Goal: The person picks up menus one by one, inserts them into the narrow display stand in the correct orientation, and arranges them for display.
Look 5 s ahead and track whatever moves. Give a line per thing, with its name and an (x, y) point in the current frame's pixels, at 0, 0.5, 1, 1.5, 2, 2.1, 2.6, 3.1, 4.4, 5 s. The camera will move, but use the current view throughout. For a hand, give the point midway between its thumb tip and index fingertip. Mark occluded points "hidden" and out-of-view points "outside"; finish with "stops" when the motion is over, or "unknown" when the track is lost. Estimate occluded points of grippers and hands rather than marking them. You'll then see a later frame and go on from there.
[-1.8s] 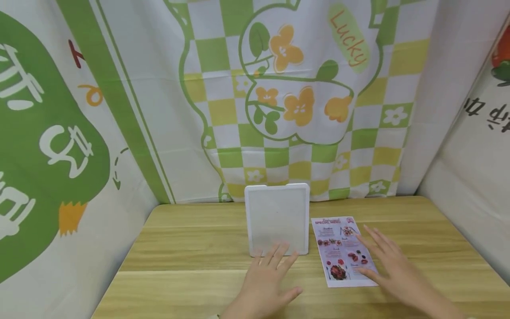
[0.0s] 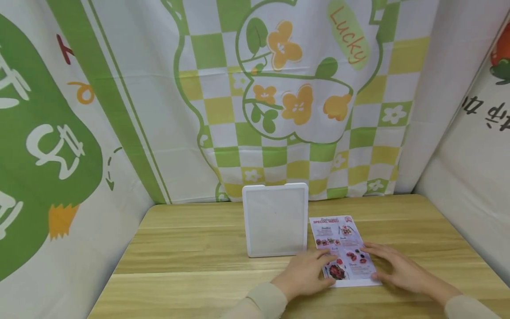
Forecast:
printed paper menu: (344, 249) (344, 249) (343, 248) (344, 248) (345, 249) (345, 249) (351, 248) (353, 249) (350, 227) (331, 216)
left hand: (327, 266) (325, 268) (325, 267) (324, 266) (324, 266) (323, 265) (320, 252) (318, 245) (310, 225) (292, 218)
right hand: (355, 260) (355, 263) (356, 259) (355, 250) (357, 242) (357, 242) (363, 245) (367, 246) (369, 233) (352, 222)

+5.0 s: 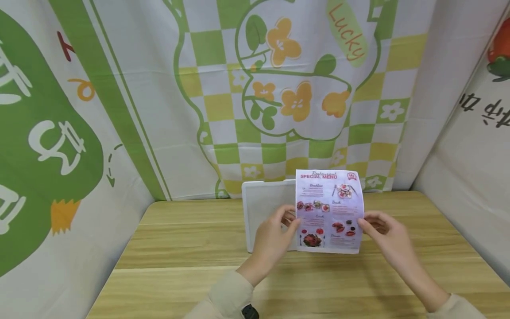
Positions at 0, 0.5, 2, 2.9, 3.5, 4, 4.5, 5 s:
printed paper menu: (329, 211) (310, 199) (279, 148) (273, 137) (269, 138) (269, 143) (270, 151) (271, 162)
left hand: (291, 214) (272, 205) (245, 161) (242, 150) (238, 151) (238, 155) (239, 161) (239, 161)
right hand: (349, 217) (330, 204) (301, 153) (295, 136) (291, 138) (290, 144) (290, 152) (290, 164)

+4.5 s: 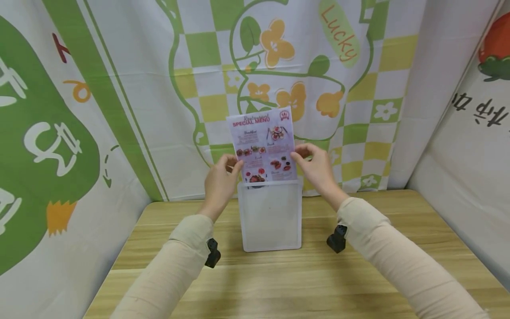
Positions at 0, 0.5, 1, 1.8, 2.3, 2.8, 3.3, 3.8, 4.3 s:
printed paper menu: (265, 152) (267, 162) (267, 170) (267, 179) (267, 186) (270, 192) (270, 197) (271, 204) (271, 209)
left hand: (235, 161) (235, 161) (236, 166) (236, 166) (236, 166) (237, 170) (239, 166) (241, 173) (240, 179)
right hand: (285, 152) (285, 164) (285, 161) (285, 163) (284, 165) (284, 163) (283, 163) (282, 169) (283, 175)

